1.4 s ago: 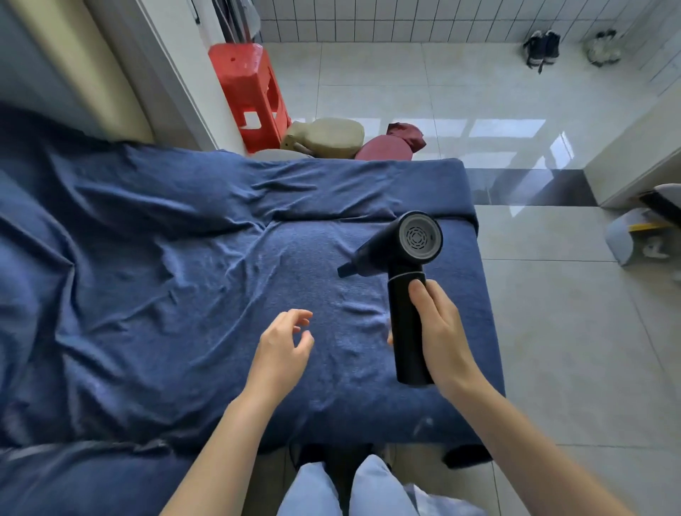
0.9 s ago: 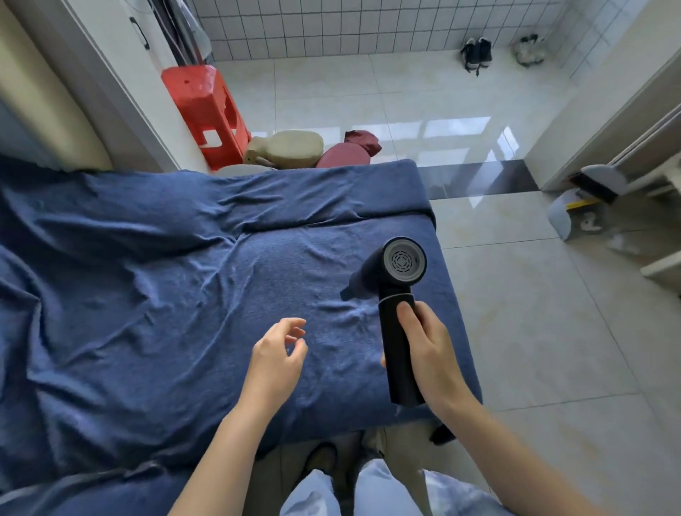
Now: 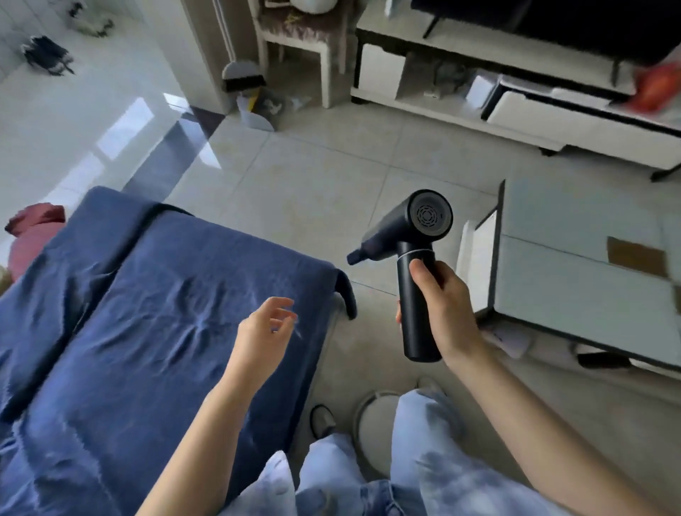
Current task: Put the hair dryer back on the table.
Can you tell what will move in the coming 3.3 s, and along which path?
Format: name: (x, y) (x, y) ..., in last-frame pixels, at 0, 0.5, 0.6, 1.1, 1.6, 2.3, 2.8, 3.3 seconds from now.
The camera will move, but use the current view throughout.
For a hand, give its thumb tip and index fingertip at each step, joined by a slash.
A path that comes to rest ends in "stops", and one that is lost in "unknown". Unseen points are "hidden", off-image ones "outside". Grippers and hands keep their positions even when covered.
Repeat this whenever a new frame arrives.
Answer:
black hair-dryer-shaped handheld vacuum: (411, 244) outside outside outside outside outside outside outside
left hand: (285, 318)/(295, 304) (540, 284)/(553, 276) (606, 290)/(617, 282) outside outside outside outside outside
right hand: (410, 262)/(407, 274) outside/(673, 313) outside outside outside outside outside outside

